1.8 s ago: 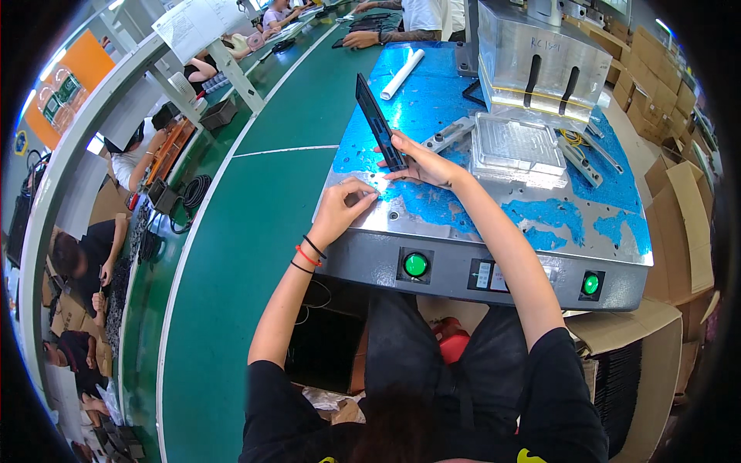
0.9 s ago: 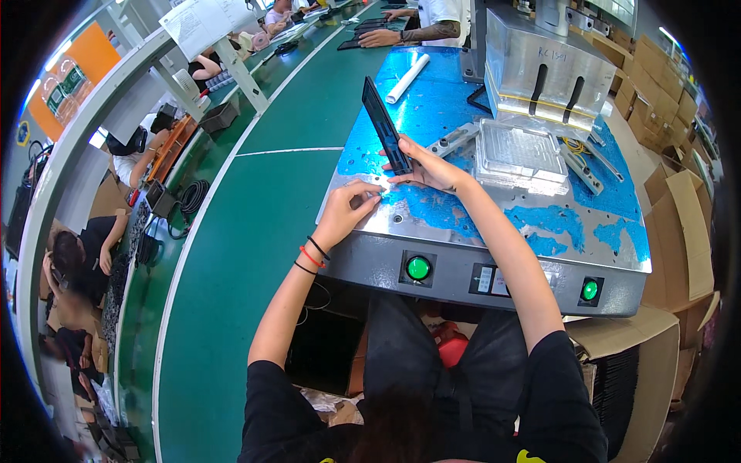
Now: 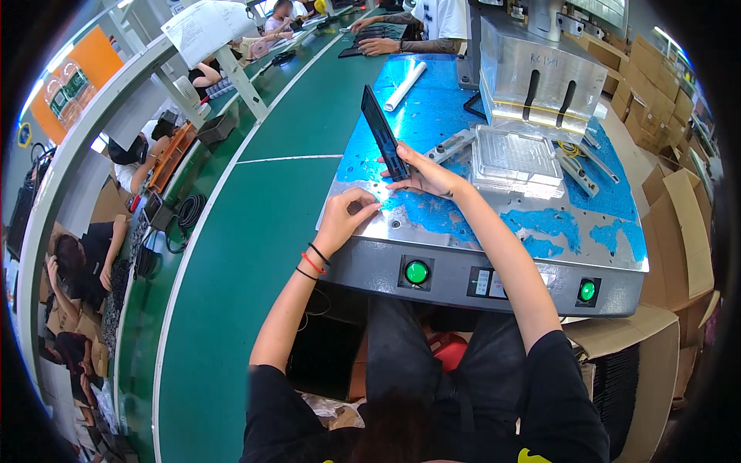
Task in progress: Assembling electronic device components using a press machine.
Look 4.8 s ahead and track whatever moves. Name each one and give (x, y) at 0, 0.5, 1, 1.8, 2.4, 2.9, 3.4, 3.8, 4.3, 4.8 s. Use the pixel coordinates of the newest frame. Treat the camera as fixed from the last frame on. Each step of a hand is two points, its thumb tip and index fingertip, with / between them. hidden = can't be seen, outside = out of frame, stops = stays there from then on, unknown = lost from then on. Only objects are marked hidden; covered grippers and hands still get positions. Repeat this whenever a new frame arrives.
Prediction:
black rectangular device panel: (386, 133) (384, 134) (386, 135) (395, 131) (394, 138) (387, 139) (400, 137) (398, 137) (395, 138) (391, 137)
left hand: (378, 207)/(374, 204) (375, 204)/(374, 199) (379, 204)/(381, 194) (360, 185)/(352, 204) (366, 316)/(362, 317) (334, 295)/(321, 289) (347, 284)/(333, 280) (356, 286)/(341, 281) (346, 288)/(331, 282) (398, 316)/(378, 300)
right hand: (398, 146)/(385, 142) (397, 149)/(384, 142) (406, 147)/(387, 144) (412, 141)/(392, 147) (410, 144)/(387, 148) (412, 159)/(392, 147) (422, 152)/(399, 146) unknown

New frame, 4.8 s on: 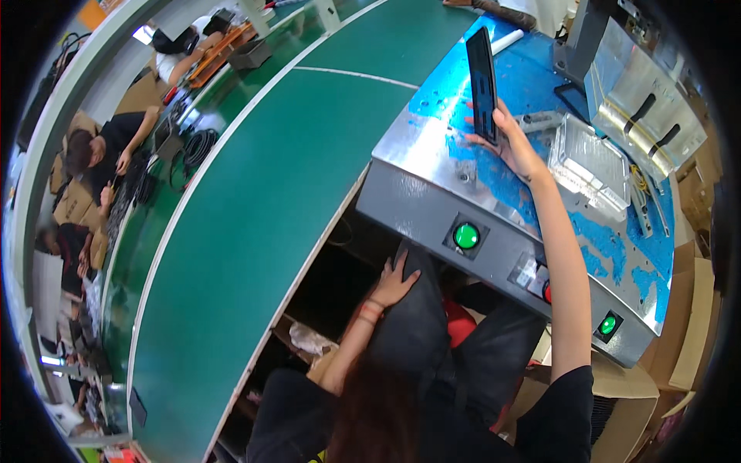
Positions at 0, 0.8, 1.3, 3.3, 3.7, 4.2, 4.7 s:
black rectangular device panel: (482, 86) (473, 83) (475, 90) (506, 117) (492, 84) (490, 82) (487, 89)
left hand: (419, 273)/(403, 248) (425, 267)/(414, 245) (424, 268)/(415, 245) (335, 302)/(326, 298) (371, 307)/(379, 312) (380, 300)/(376, 301) (445, 292)/(444, 278)
right hand: (495, 109)/(478, 92) (479, 111)/(472, 86) (484, 106)/(471, 86) (528, 103)/(492, 97) (511, 104)/(487, 90) (500, 112)/(489, 95) (505, 113)/(481, 99)

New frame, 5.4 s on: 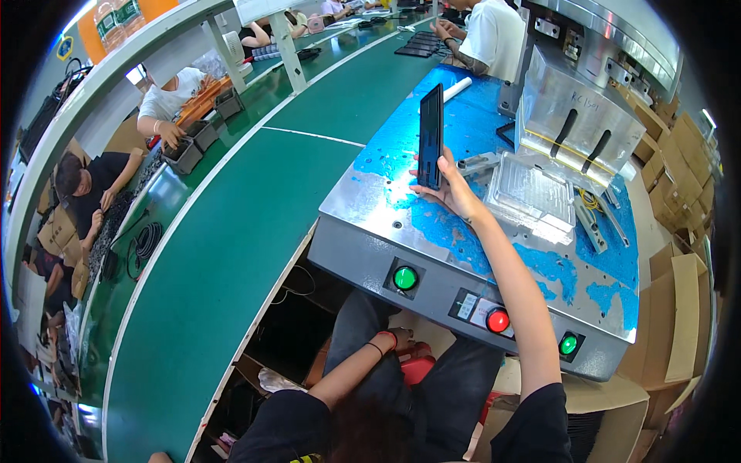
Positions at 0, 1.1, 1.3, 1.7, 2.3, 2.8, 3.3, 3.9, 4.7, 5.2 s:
black rectangular device panel: (431, 137) (426, 140) (426, 140) (427, 141) (431, 145) (431, 144) (443, 145) stops
left hand: (415, 346)/(410, 336) (414, 343)/(409, 336) (414, 346)/(411, 337) (414, 344)/(411, 338) (412, 343)/(415, 341) (411, 342)/(411, 338) (423, 306)/(417, 298) (429, 305)/(416, 288) (435, 306)/(421, 289) (425, 297)/(421, 284)
right hand: (441, 154)/(430, 141) (444, 150)/(417, 155) (444, 151)/(416, 157) (447, 150)/(416, 155) (450, 147)/(415, 157) (445, 157)/(425, 148) (461, 151)/(426, 159) (459, 148)/(428, 159) stops

